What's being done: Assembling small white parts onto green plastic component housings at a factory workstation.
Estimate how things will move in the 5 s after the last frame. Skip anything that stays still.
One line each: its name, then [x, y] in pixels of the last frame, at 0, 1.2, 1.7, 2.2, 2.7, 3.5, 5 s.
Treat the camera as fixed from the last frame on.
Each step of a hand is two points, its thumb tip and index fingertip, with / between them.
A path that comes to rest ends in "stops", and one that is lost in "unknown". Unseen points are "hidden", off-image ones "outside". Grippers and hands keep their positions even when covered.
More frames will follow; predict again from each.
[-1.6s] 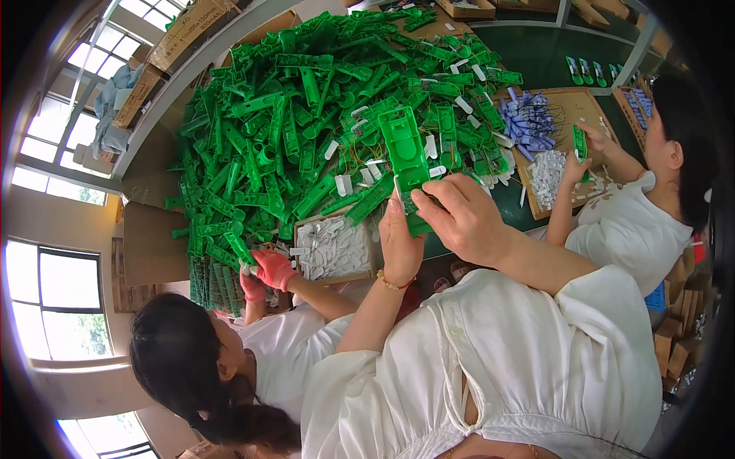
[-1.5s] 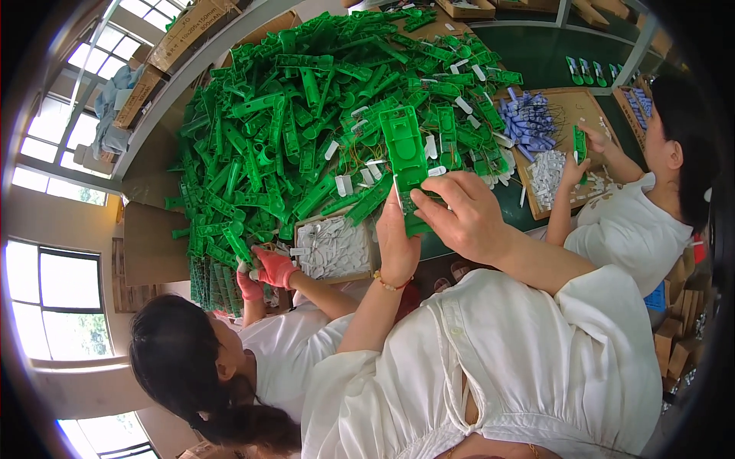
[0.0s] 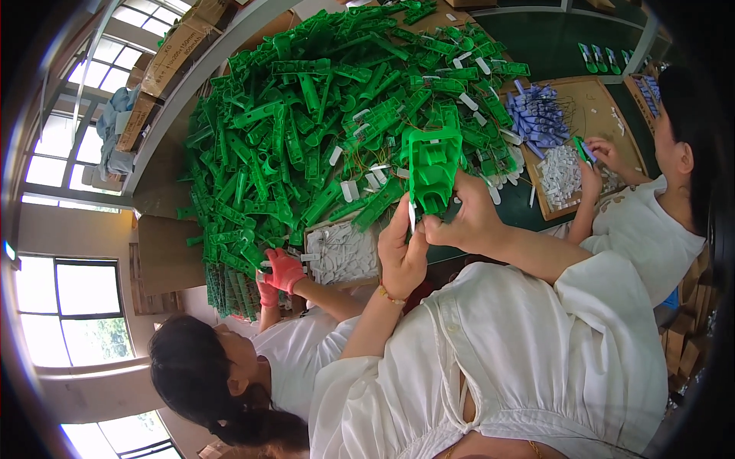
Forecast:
green plastic housing: [432, 172] [441, 114] hidden hidden hidden hidden hidden
green plastic housing: hidden hidden hidden [311, 193] [317, 262] [365, 230] [403, 196]
small white plastic switch: hidden hidden hidden hidden hidden [396, 246] [424, 217]
left hand: [421, 222]/[409, 187] [407, 185]/[383, 155] [327, 215]/[320, 197] [311, 202]/[297, 193] [286, 290]/[298, 274] [392, 261]/[319, 243] [427, 246]/[396, 197]
right hand: [428, 215]/[421, 186] [439, 132]/[436, 126] [625, 158]/[523, 134] [496, 188]/[451, 210] [372, 251]/[371, 249] [399, 251]/[399, 243] [427, 217]/[435, 215]

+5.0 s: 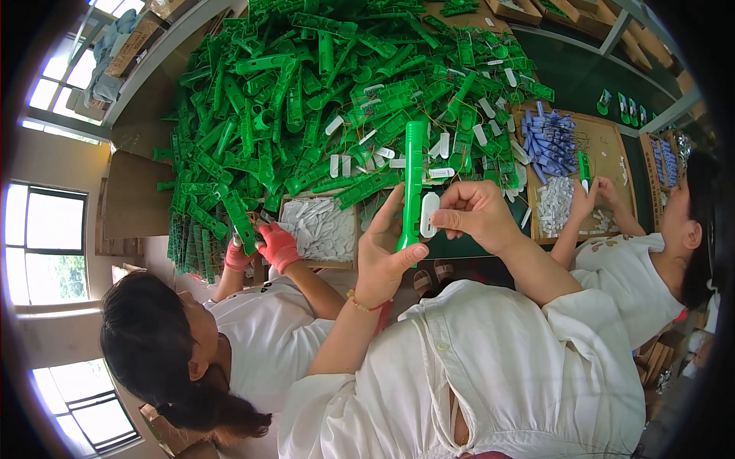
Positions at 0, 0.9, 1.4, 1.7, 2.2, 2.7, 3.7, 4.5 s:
green plastic housing: [412, 187] [343, 244] [332, 240] [322, 256] [352, 215] [355, 174] [338, 194] [376, 198]
small white plastic switch: [430, 215] [350, 269] [337, 256] [323, 268] [345, 220] [359, 222] hidden [365, 230]
circuit board with wires: hidden [372, 207] [372, 207] [374, 217] [400, 146] [414, 205] [417, 221] [380, 248]
left hand: [429, 248]/[401, 185] [361, 279]/[341, 247] [345, 258]/[336, 246] [333, 263]/[330, 248] [355, 209]/[356, 205] [404, 211]/[387, 171] [335, 186]/[355, 181] [335, 209]/[379, 183]
right hand: [433, 216]/[440, 215] [354, 266]/[362, 267] [370, 219]/[371, 232] [377, 205]/[380, 203] [399, 154]/[404, 138] [433, 201]/[427, 191] [423, 230]/[419, 205] [412, 251]/[400, 238]

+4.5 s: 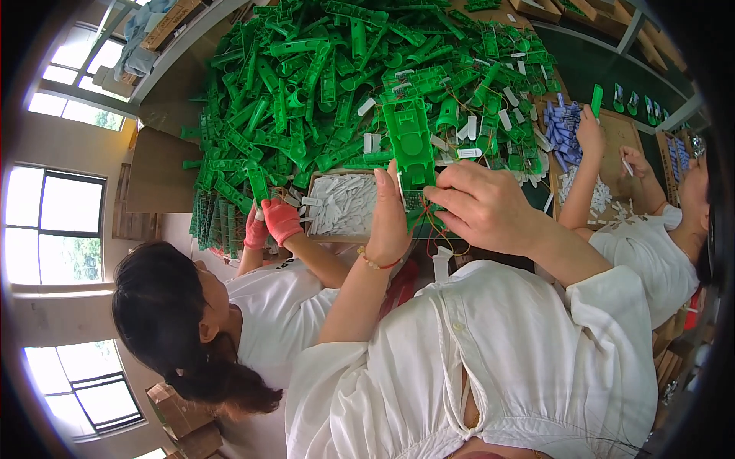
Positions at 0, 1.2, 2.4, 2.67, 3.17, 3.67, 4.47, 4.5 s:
green plastic housing: [412, 158] [428, 157] [462, 148] [447, 124] hidden hidden hidden hidden
green plastic housing: hidden hidden hidden hidden [337, 147] [330, 151] [372, 176] [376, 175]
small white plastic switch: [401, 189] hidden [437, 171] [432, 155] hidden hidden hidden hidden
circuit board with wires: [418, 201] [435, 187] hidden hidden hidden hidden hidden hidden
left hand: [374, 165]/[415, 147] [431, 179]/[430, 161] [441, 186]/[437, 147] [443, 171]/[431, 131] [331, 164]/[319, 150] [322, 178]/[316, 175] [401, 204]/[378, 173] [405, 202]/[381, 172]
right hand: [446, 210]/[436, 194] [439, 188]/[429, 170] [457, 173]/[459, 150] [447, 158]/[451, 143] [486, 114]/[479, 117] [369, 210]/[370, 204] [395, 189]/[398, 192] [398, 190]/[399, 192]

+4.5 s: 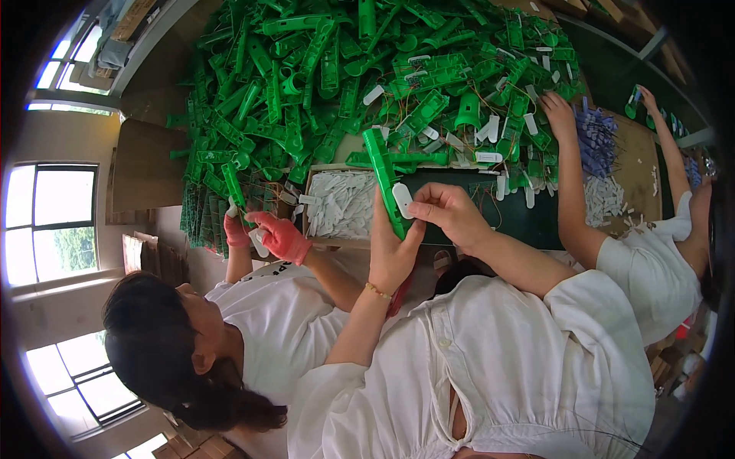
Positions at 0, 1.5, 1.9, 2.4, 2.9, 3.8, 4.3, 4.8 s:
green plastic housing: [386, 184] [424, 178] [394, 173] [423, 171] [452, 176] [414, 165] [449, 168] [475, 164]
small white plastic switch: [403, 200] [406, 219] [406, 221] [409, 198] hidden hidden [432, 198] [451, 194]
circuit board with wires: hidden [451, 208] [456, 197] [444, 215] [456, 219] [424, 192] [449, 206] [457, 201]
left hand: [419, 219]/[392, 181] [445, 215]/[437, 194] [452, 199]/[434, 184] [396, 183]/[444, 180] [437, 196]/[455, 169] [413, 180]/[423, 173] [448, 202]/[454, 175] [457, 207]/[458, 169]
right hand: [412, 206]/[413, 207] [468, 212]/[466, 201] [475, 208]/[478, 187] [471, 230]/[468, 205] [476, 231]/[473, 209] [460, 193]/[454, 172] [458, 218]/[444, 187] [482, 205]/[476, 172]

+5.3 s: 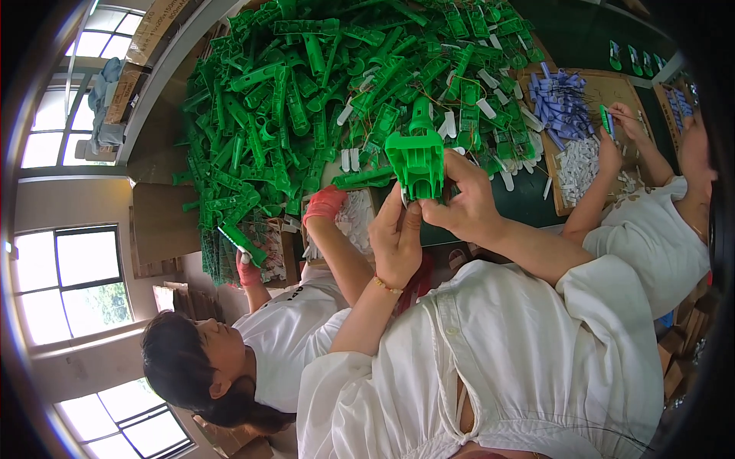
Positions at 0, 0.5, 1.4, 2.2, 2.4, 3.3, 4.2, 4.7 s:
green plastic housing: hidden hidden hidden [296, 206] [343, 188] [415, 172] [394, 191] [389, 195]
small white plastic switch: [404, 196] [403, 176] hidden hidden hidden hidden hidden hidden
small white plastic switch: hidden hidden hidden [356, 202] [386, 203] [425, 203] [402, 214] [398, 218]
left hand: [417, 203]/[404, 174] [390, 179]/[415, 159] [324, 183]/[312, 173] [335, 213]/[322, 209] [373, 209]/[363, 197] [438, 215]/[415, 182] [401, 224]/[341, 198] [405, 228]/[335, 202]
right hand: [426, 195]/[431, 176] [426, 184]/[419, 174] [414, 211]/[412, 208] [358, 208]/[360, 205] [387, 210]/[391, 205] [429, 202]/[437, 206] [437, 177]/[445, 167] [438, 183]/[438, 167]

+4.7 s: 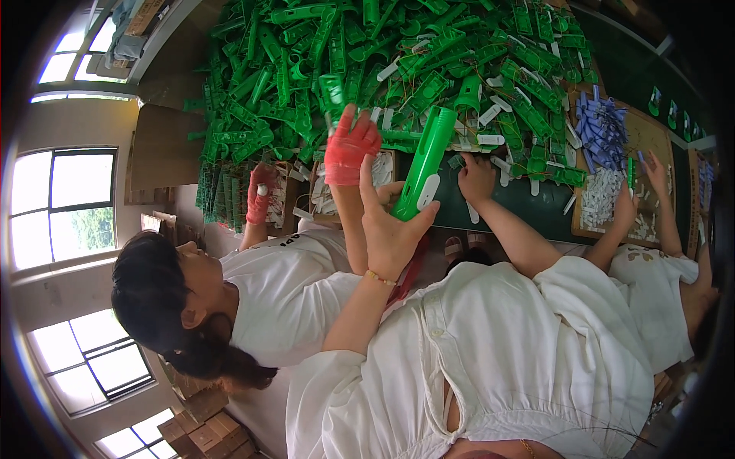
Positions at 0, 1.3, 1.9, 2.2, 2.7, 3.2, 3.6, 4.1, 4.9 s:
green plastic housing: [425, 164] [377, 148] [413, 154] [411, 159] [426, 162] [421, 143] [431, 154] [428, 136] [443, 94]
small white plastic switch: [428, 192] [390, 192] [400, 187] [398, 187] [406, 191] [404, 170] hidden hidden [430, 136]
circuit board with wires: [458, 162] [457, 186] [420, 207] [417, 206] [422, 208] [425, 190] hidden hidden hidden
left hand: [433, 204]/[364, 157] [447, 184]/[420, 157] [379, 170]/[426, 160] [378, 170]/[424, 156] [385, 174]/[437, 165] [411, 172]/[435, 151] [423, 181]/[437, 160] [419, 164]/[425, 147] [446, 146]/[448, 112]
right hand: [462, 166]/[465, 150] [470, 197]/[471, 182] [445, 214]/[433, 193] [442, 215]/[435, 196] [437, 220]/[432, 201] [438, 202]/[431, 179] [443, 193]/[433, 161] [436, 169]/[427, 146] [460, 145]/[452, 107]

